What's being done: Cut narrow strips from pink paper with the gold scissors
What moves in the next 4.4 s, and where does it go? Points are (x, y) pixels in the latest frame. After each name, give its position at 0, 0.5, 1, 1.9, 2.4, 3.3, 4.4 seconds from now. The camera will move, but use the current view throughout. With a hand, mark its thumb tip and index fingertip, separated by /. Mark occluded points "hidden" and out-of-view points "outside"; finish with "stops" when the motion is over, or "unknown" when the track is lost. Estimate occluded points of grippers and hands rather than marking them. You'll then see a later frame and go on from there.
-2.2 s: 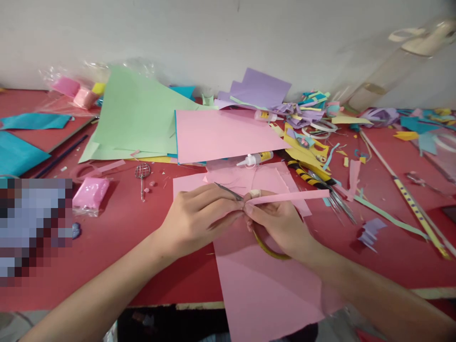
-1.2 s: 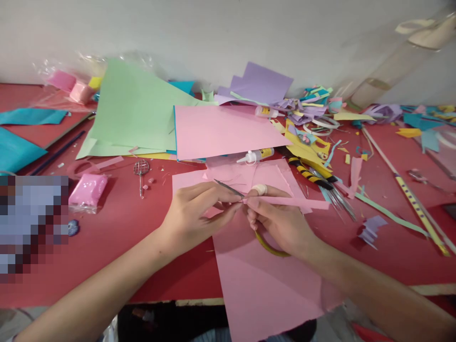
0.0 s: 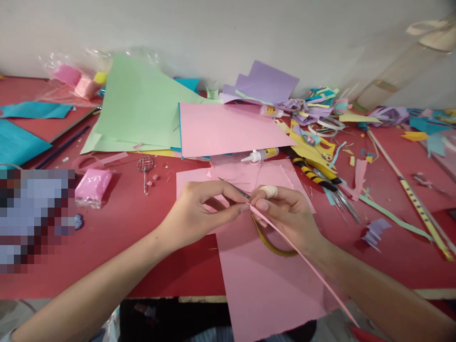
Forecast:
narrow pink paper strip: (299, 254) (223, 238) (217, 239) (294, 266) (306, 239) (302, 213) (302, 217)
left hand: (243, 208)/(248, 205) (245, 206)/(248, 207) (250, 206)/(257, 205) (251, 207)/(250, 208) (238, 199)/(243, 197) (242, 204)/(248, 202) (244, 203)/(247, 201)

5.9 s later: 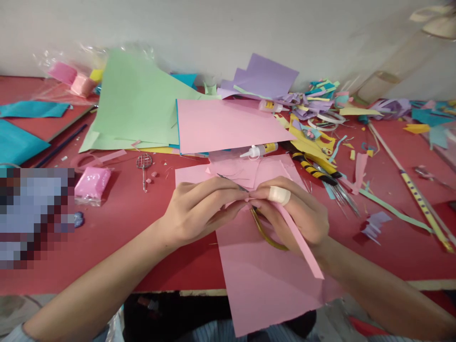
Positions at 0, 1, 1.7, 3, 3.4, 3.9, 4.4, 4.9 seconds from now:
narrow pink paper strip: (293, 228) (294, 224) (290, 219) (305, 219) (304, 210) (312, 207) (309, 209) (315, 198)
right hand: (255, 203)/(249, 198) (254, 200)/(247, 194) (257, 201)/(248, 196) (253, 202)/(256, 191) (256, 202)/(256, 201) stops

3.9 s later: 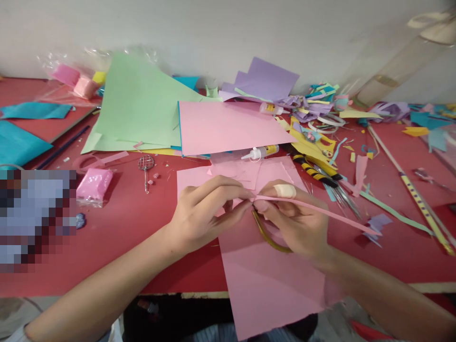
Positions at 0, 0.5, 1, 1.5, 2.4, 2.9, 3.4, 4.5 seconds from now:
narrow pink paper strip: (315, 209) (312, 211) (318, 201) (317, 202) (316, 205) (313, 226) (323, 234) (313, 208)
left hand: (245, 200)/(250, 197) (248, 201)/(252, 198) (246, 197)/(250, 197) (247, 196)/(252, 196) (249, 197)/(252, 195) (246, 206)/(249, 201) (247, 211)/(253, 206) (248, 206)/(254, 203)
right hand: (257, 203)/(255, 203) (258, 203)/(257, 198) (257, 198)/(256, 201) (259, 197)/(262, 202) (258, 201)/(258, 189) (260, 207)/(254, 204) (262, 210)/(256, 211) (262, 209)/(263, 210)

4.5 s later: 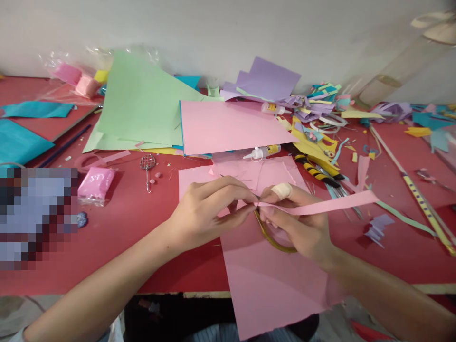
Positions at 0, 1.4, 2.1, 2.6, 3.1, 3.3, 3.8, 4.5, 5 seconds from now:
narrow pink paper strip: (316, 208) (327, 222) (326, 228) (322, 221) (317, 234) (317, 231) (309, 221) (307, 240) (255, 270)
right hand: (265, 208)/(266, 210) (261, 209)/(259, 211) (258, 209)/(256, 212) unknown

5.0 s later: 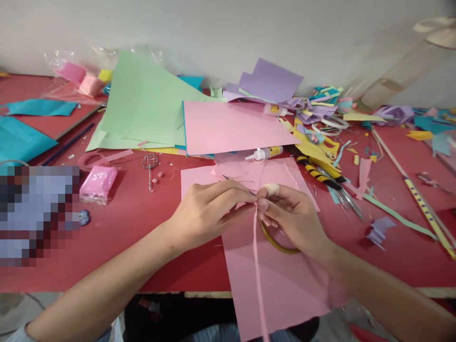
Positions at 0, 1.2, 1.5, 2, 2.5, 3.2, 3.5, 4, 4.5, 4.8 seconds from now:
narrow pink paper strip: (257, 271) (259, 248) (312, 276) (285, 276) (300, 233) (286, 236) (284, 233) (283, 229) (281, 226) (280, 225)
left hand: (251, 205)/(252, 201) (260, 208)/(269, 200) (263, 216)/(273, 206) (252, 213)/(259, 216) (245, 202)/(249, 205) (251, 205)/(257, 202) (249, 205)/(256, 201) (250, 204)/(257, 198) (257, 206)/(255, 210) (250, 202)/(256, 197)
right hand: (256, 201)/(260, 205) (263, 198)/(259, 202) (265, 207)/(261, 208) (259, 208)/(259, 209) (260, 197)/(259, 209) stops

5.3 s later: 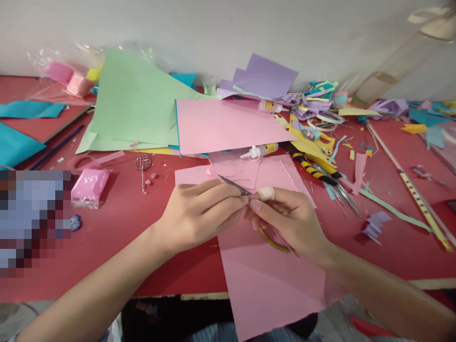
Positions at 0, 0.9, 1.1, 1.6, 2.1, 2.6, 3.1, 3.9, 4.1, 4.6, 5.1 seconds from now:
narrow pink paper strip: (273, 228) (276, 230) (295, 238) (245, 273) (215, 238) (234, 266) (294, 233) (290, 228) (288, 229) (280, 230) (283, 225)
left hand: (239, 204)/(241, 207) (238, 201)/(239, 202) (240, 202)/(240, 205) (245, 210)/(242, 212) (235, 207)/(242, 211) (256, 217)/(260, 213) (237, 201)/(239, 206) (248, 213)/(252, 212) (247, 212)/(250, 212) (242, 208)/(242, 208) (247, 213)/(245, 213)
right hand: (251, 203)/(248, 210) (256, 198)/(249, 204) (256, 197)/(253, 207) (251, 211)/(253, 210) (248, 209)/(248, 208) (258, 212)/(258, 210) (258, 204)/(250, 203) (251, 204)/(256, 213) (251, 209)/(253, 213) (247, 204)/(250, 209) (249, 206)/(252, 214)

